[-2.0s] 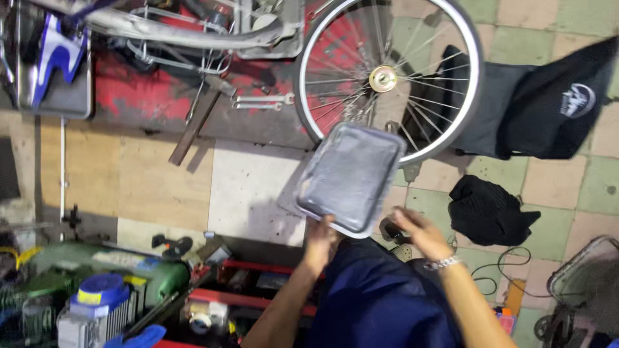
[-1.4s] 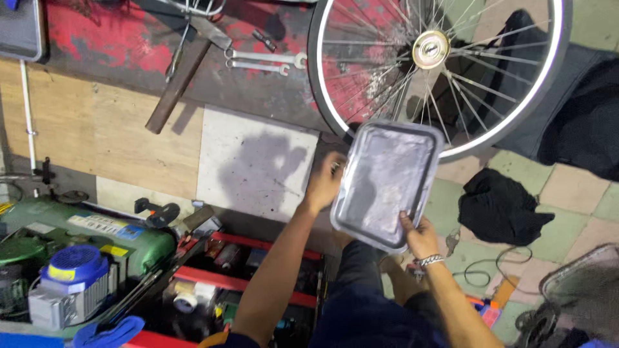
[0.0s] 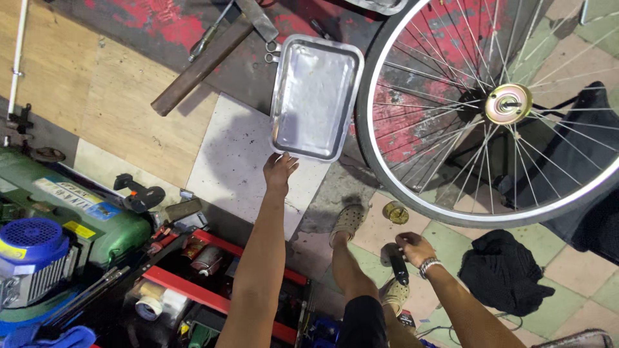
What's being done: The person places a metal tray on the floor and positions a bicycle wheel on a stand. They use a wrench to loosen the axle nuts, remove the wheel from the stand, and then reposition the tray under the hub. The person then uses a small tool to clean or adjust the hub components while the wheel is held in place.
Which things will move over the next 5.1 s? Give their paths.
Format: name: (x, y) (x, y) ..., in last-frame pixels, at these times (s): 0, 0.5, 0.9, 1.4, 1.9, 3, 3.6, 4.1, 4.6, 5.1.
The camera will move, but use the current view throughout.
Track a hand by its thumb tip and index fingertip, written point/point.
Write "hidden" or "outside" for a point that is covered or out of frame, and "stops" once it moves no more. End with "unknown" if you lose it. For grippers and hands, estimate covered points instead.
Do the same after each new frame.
spoked bicycle wheel: (506, 104) (506, 104) (506, 104) (495, 111) (499, 99) (502, 74) (480, 86) (460, 91) (483, 92) (467, 97)
left hand: (288, 147)/(283, 144) (328, 178)/(328, 175) (418, 211)/(417, 212) (557, 222)/(538, 214) (562, 285)/(542, 243) (559, 248)/(553, 225) (576, 256)/(574, 234) (545, 249)/(540, 220) outside/(602, 222) (552, 108)/(547, 94)
right hand: (391, 232)/(392, 232) (383, 233)/(380, 229) (473, 252)/(461, 247) (592, 201)/(575, 200) outside/(600, 214) outside (564, 109)/(539, 77) (520, 117)/(491, 117) (525, 108)/(501, 110) (542, 113)/(504, 115)

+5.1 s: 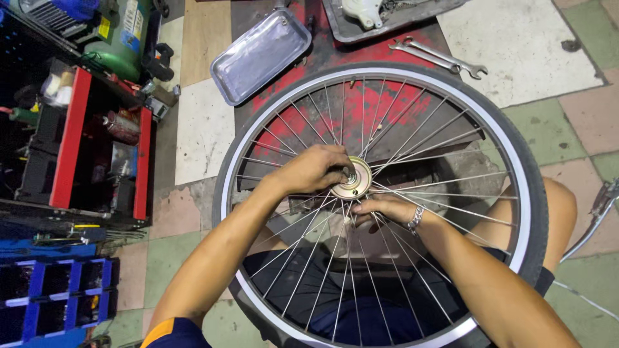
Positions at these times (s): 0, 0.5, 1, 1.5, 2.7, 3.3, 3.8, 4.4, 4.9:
spoked bicycle wheel: (352, 179) (355, 185) (355, 187) (357, 179) (368, 211) (401, 299) (420, 289) (426, 304) (443, 312)
left hand: (344, 181)/(350, 169) (343, 184)/(358, 180) (341, 190)/(357, 180) (347, 182)/(360, 168) (358, 213)/(351, 208) (403, 270)/(397, 264) (400, 229)/(399, 235) outside/(372, 320) outside/(414, 327)
right hand: (357, 207)/(350, 202) (358, 212)/(350, 203) (357, 212)/(349, 209) (360, 208)/(351, 198) (370, 247)/(371, 236) (429, 345)/(448, 303) outside outside/(442, 320) outside/(472, 300)

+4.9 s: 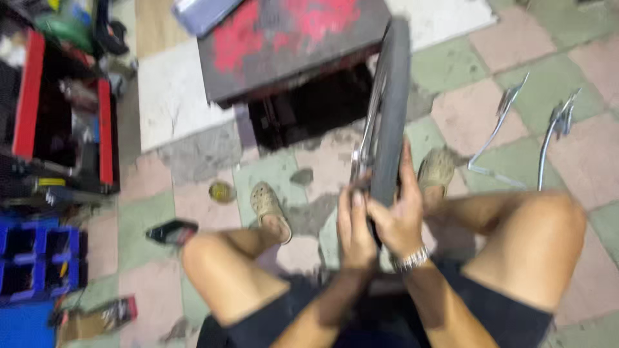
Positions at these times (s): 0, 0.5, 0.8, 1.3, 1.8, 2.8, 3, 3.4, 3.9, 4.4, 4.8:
spoked bicycle wheel: (385, 150) (362, 145) (362, 117) (362, 113) (381, 171) (358, 180) (365, 177) (365, 174) (366, 174) (372, 177) (364, 174)
longer combination wrench: outside outside outside outside (418, 97) (532, 145) (462, 150) (408, 182) (400, 196) (449, 177) (400, 178)
shorter combination wrench: outside outside outside outside (413, 127) (338, 170) (344, 164) (328, 167) (328, 168) (362, 156) (360, 214)
left hand: (357, 193)/(367, 176) (391, 169)/(338, 126) (380, 153)/(335, 123) (381, 147)/(338, 121) (404, 151)/(383, 130) (349, 174)/(327, 161) (353, 184)/(332, 157) (348, 197)/(328, 169) (348, 197)/(327, 168) (377, 164)/(371, 146) (379, 162)/(416, 171)
right hand: (364, 198)/(404, 138) (398, 114)/(406, 90) outside (396, 9)/(402, 9) (442, 154)/(421, 169) (478, 181)/(466, 151) (439, 186)/(433, 175) (407, 207)/(409, 210) (402, 219)/(404, 222) (434, 221)/(412, 227) (404, 219)/(404, 207)

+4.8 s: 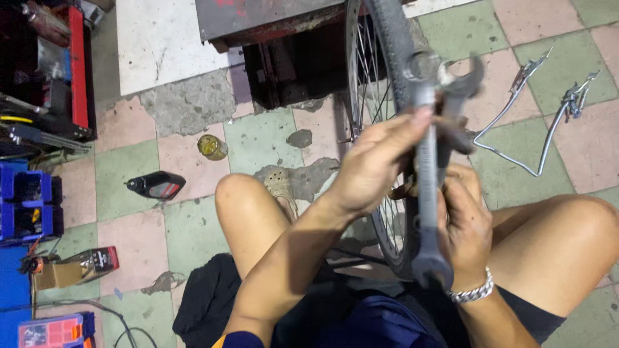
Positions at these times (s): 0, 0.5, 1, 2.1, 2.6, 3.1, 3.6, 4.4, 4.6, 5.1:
spoked bicycle wheel: (382, 135) (382, 135) (382, 135) (370, 139) (405, 132) (389, 130) (387, 124) (379, 122) (380, 121) (385, 120)
longer combination wrench: (449, 135) (453, 141) (423, 153) (411, 157) (435, 132) (299, 100) (316, 111) (350, 162) (353, 158) (358, 168)
shorter combination wrench: (427, 169) (538, 170) (413, 139) (381, 158) hidden hidden hidden hidden hidden hidden
left hand: (413, 118)/(452, 133) (466, 166)/(464, 155) (425, 181)/(424, 170) (415, 174)/(414, 173) (449, 115)/(462, 90) (311, 99)/(306, 98) (329, 104)/(322, 108) (352, 149)/(348, 143) (353, 147)/(351, 140) (355, 148)/(348, 149)
right hand: (425, 187)/(425, 174) outside/(560, 182) (416, 137)/(413, 135) (384, 159)/(382, 155) (394, 119)/(385, 123) (381, 116)/(381, 128) (385, 110)/(386, 129) (395, 109)/(403, 141) (396, 106)/(398, 126) (396, 105)/(395, 116)

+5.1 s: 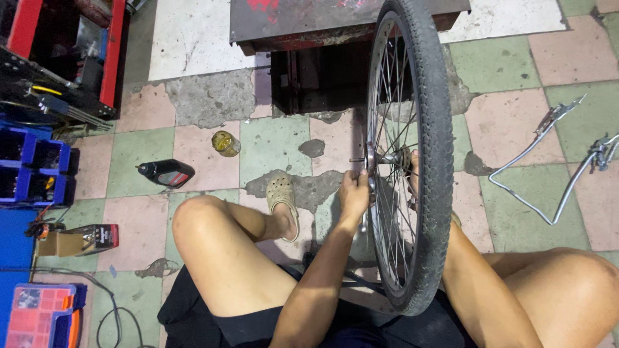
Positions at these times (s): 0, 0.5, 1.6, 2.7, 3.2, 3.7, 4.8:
longer combination wrench: (366, 193) (336, 128) (361, 153) (337, 231) (338, 226) stops
left hand: (365, 172)/(359, 171) (353, 151)/(354, 140) (366, 155)/(363, 160) (345, 205)/(336, 201) (368, 166)/(364, 154) (369, 155)/(368, 157) (366, 154)/(361, 152)
right hand: (413, 138)/(411, 148) (415, 136)/(415, 152) (413, 133)/(411, 168) (417, 144)/(410, 166) stops

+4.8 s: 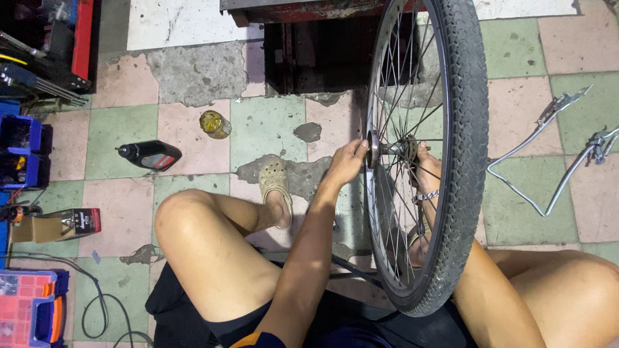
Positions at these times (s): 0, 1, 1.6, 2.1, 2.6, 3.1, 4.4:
empty rectangular metal tray: hidden hidden hidden outside outside (244, 87) (355, 190)
spoked bicycle wheel: (399, 149) (399, 148) (409, 143) (409, 143) (409, 143) (397, 145) (401, 176)
shorter combination wrench: hidden hidden (499, 152) (496, 177) (493, 209) (489, 249) hidden
small axle nut: (366, 148) (361, 149) (340, 134) (323, 133) (307, 132) (291, 131) hidden
left hand: (367, 141)/(360, 139) (360, 136)/(361, 143) (337, 117)/(342, 132) outside outside (205, 93)/(196, 78) (337, 183)/(331, 179)
right hand: (423, 124)/(410, 155) (424, 124)/(409, 152) (473, 153)/(470, 151) (431, 143)/(424, 138) unknown

